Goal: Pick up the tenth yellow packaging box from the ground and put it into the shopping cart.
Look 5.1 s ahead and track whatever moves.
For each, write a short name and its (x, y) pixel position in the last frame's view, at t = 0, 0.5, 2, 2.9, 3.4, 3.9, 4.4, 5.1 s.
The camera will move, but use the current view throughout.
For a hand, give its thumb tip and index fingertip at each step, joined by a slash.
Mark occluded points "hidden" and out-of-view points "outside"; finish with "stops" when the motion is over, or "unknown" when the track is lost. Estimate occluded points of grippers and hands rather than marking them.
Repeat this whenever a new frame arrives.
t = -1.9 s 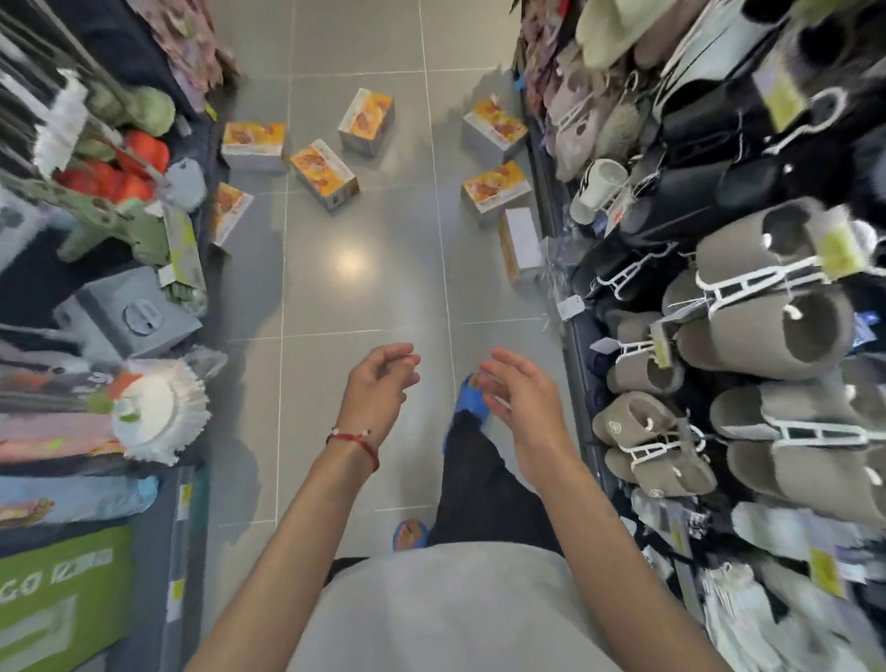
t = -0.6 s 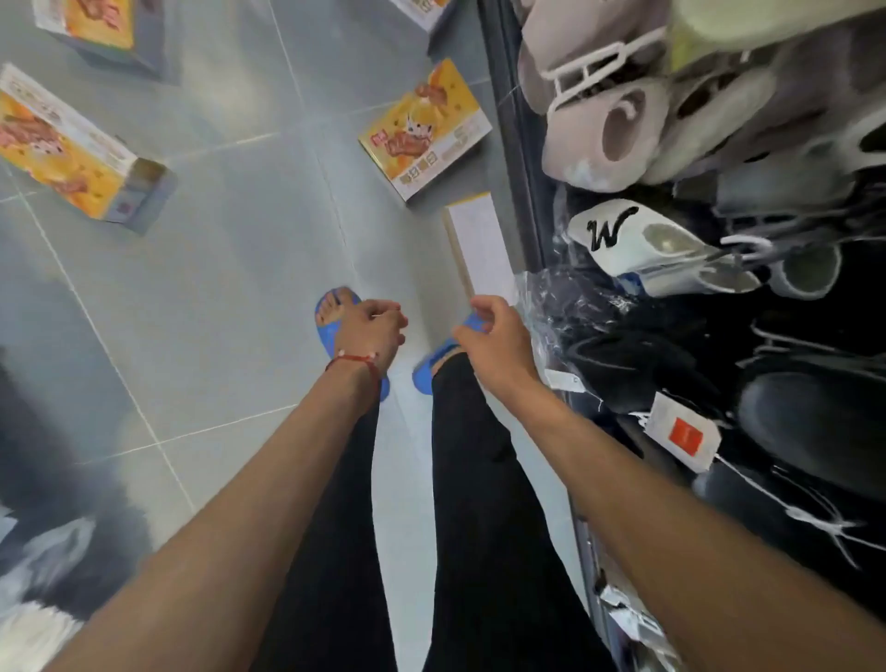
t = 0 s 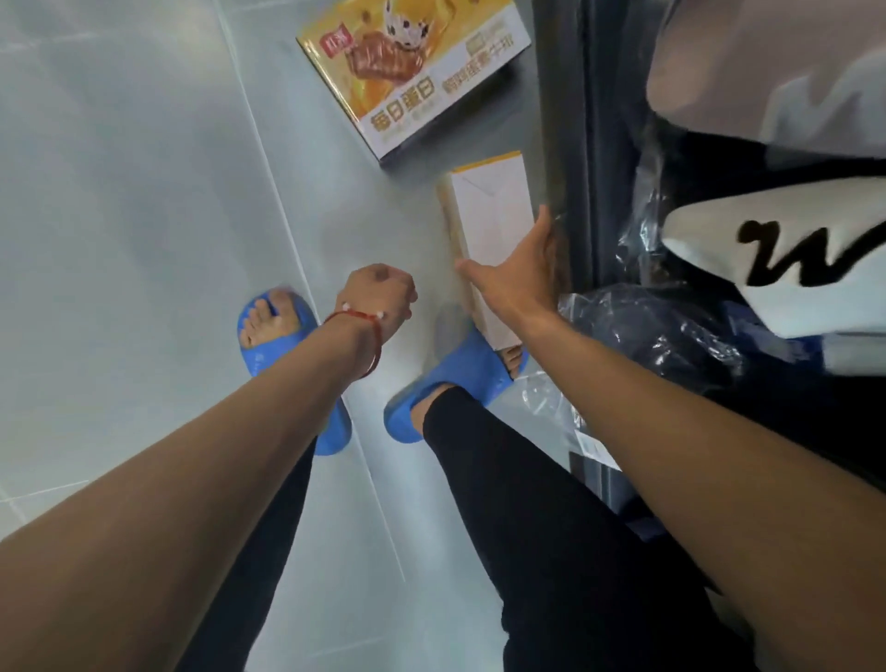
yellow and white snack box: (490, 242) (493, 251) (258, 385) hidden hidden hidden outside outside
left hand: (402, 286)/(415, 286) (423, 280)/(431, 282) outside unknown
right hand: (455, 263)/(545, 212) (461, 265)/(530, 223) (371, 339)/(367, 355) unknown

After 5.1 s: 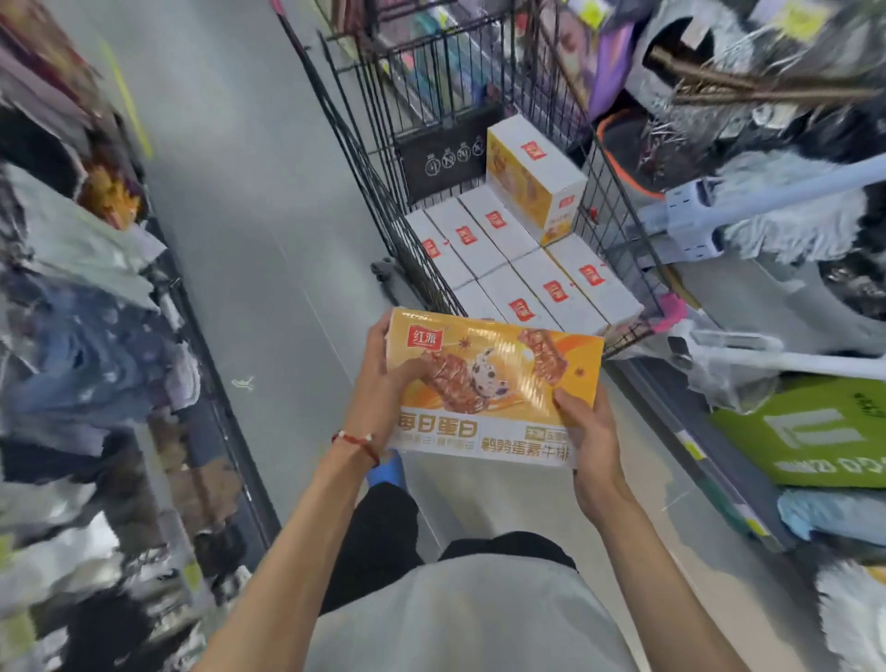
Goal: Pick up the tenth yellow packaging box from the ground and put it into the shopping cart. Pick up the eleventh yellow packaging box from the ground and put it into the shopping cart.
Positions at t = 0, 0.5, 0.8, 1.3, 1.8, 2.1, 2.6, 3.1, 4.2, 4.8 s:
yellow and white snack box: (491, 388) (455, 215) (487, 150) (481, 171) (501, 180) (505, 177) (499, 175) (499, 175) hidden hidden
left hand: (435, 365)/(409, 320) (412, 162)/(406, 135) (458, 85)/(445, 104) (445, 140)/(449, 137) (470, 147)/(480, 144) (474, 142)/(491, 140) (470, 146)/(482, 138) (516, 258)/(536, 255) outside outside
right hand: (551, 392)/(558, 368) (503, 221)/(519, 225) (525, 136)/(542, 177) (495, 177)/(521, 195) (511, 192)/(534, 208) (515, 189)/(538, 206) (510, 203)/(525, 205) (514, 344)/(524, 340) outside outside

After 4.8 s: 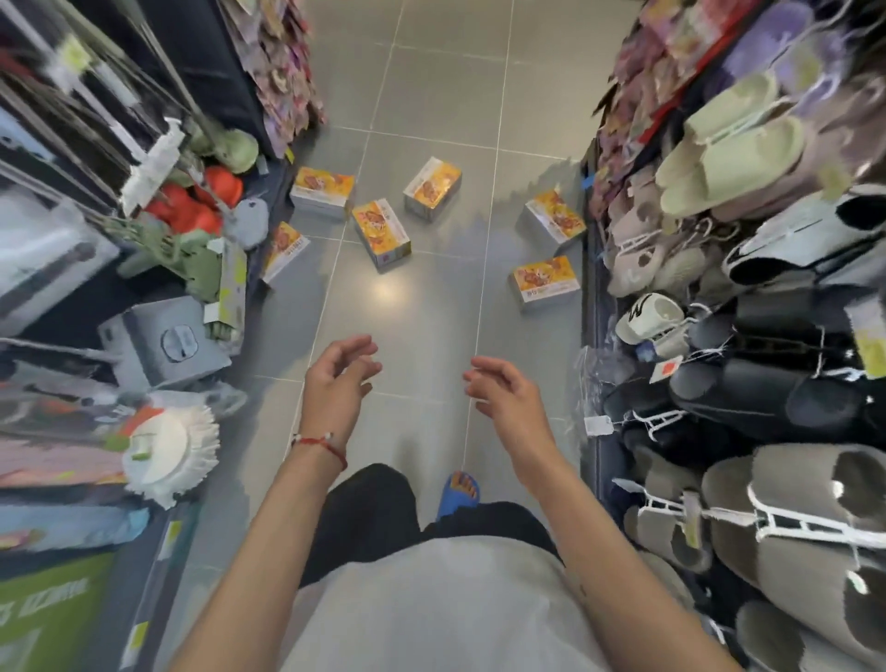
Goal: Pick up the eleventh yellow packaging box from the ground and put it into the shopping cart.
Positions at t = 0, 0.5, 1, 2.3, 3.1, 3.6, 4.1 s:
yellow and white snack box: (381, 233) (381, 233) (381, 233) (381, 233) (379, 232) (371, 210) (349, 187)
left hand: (366, 363)/(374, 341) (329, 163)/(336, 149) (282, 71)/(285, 63) (367, 208)/(369, 211) (369, 254)/(376, 248) (348, 228)/(360, 236) (335, 215)/(331, 214)
right hand: (473, 381)/(468, 366) (430, 166)/(425, 159) (373, 62)/(372, 61) (379, 166)/(377, 169) (354, 212)/(361, 218) (347, 187)/(357, 186) (332, 157)/(329, 148)

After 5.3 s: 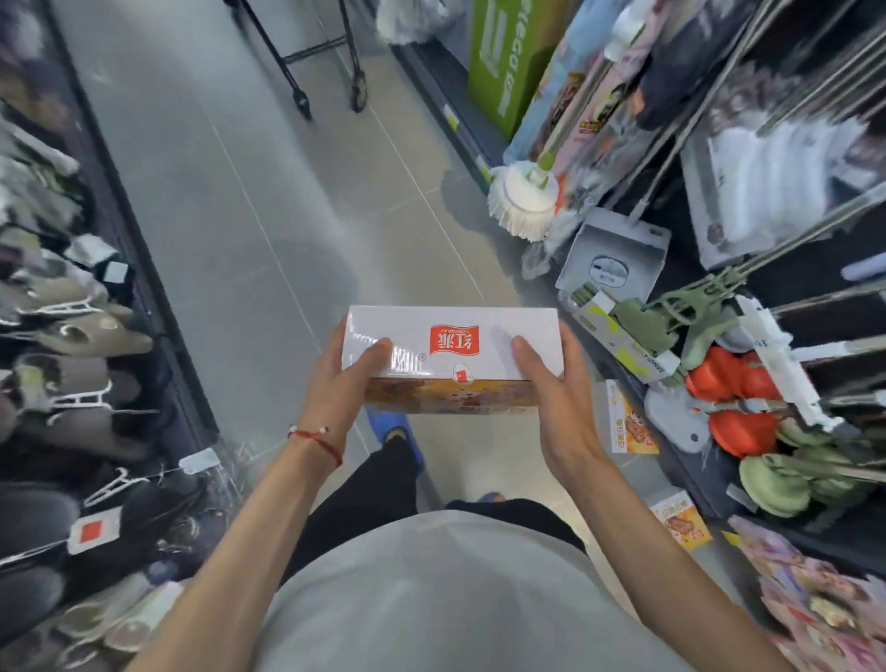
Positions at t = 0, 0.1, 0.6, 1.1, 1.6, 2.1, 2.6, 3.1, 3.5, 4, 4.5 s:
yellow and white snack box: (453, 358) (417, 315) (270, 115) outside outside outside outside outside outside outside outside
left hand: (391, 337)/(380, 318) (354, 302)/(349, 283) (213, 115)/(195, 102) outside outside outside outside outside outside outside outside
right hand: (515, 341)/(539, 316) (486, 298)/(507, 276) (335, 123)/(366, 100) outside outside outside outside outside outside outside outside

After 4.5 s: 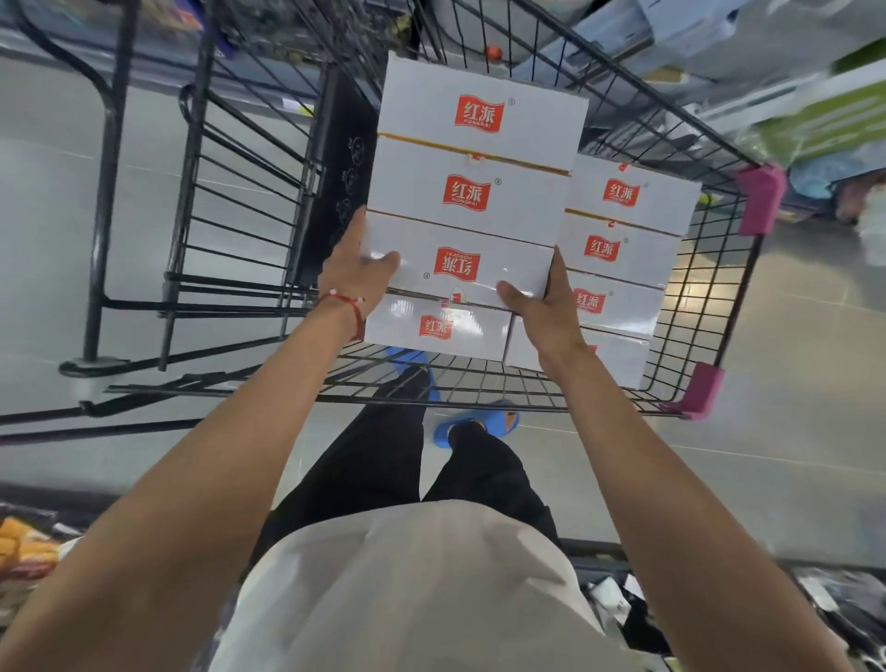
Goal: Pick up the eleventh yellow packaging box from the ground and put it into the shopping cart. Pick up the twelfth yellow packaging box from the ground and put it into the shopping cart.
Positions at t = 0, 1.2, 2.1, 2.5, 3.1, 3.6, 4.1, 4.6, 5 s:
yellow and white snack box: (457, 263) (624, 410) hidden hidden hidden hidden hidden hidden hidden
left hand: (397, 258)/(378, 216) (769, 432)/(790, 403) outside outside outside outside outside outside outside
right hand: (498, 290)/(531, 246) (849, 510)/(870, 503) outside outside outside outside outside outside outside

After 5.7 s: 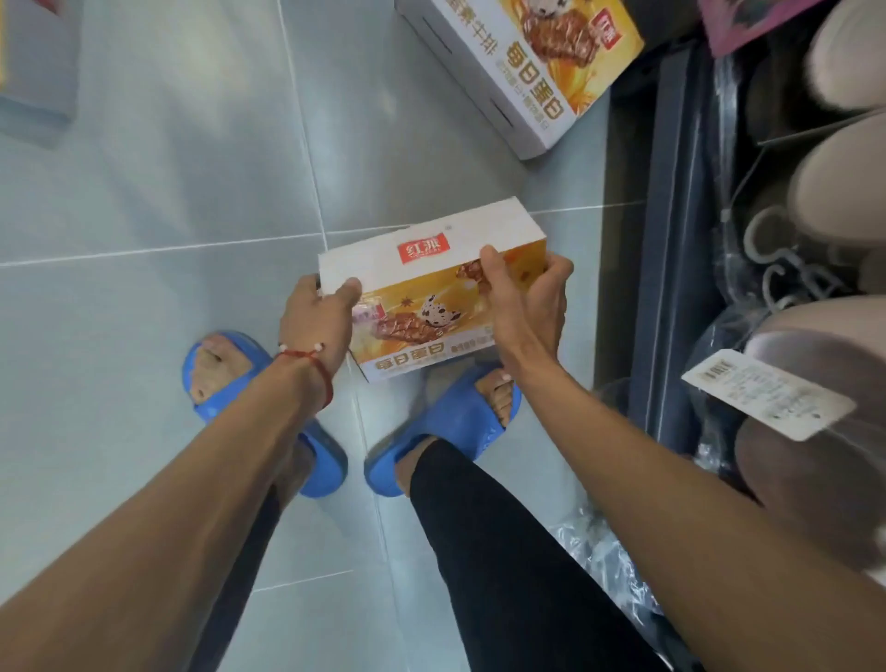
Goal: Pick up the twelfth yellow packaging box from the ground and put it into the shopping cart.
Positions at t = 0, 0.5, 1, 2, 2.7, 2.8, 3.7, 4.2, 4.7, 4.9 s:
yellow and white snack box: (432, 288) (380, 294) (385, 326) hidden hidden hidden hidden outside outside outside
left hand: (358, 277)/(343, 282) (295, 285)/(250, 270) (316, 308)/(288, 293) unknown
right hand: (485, 250)/(527, 255) (434, 296)/(480, 263) (423, 293)/(448, 265) unknown

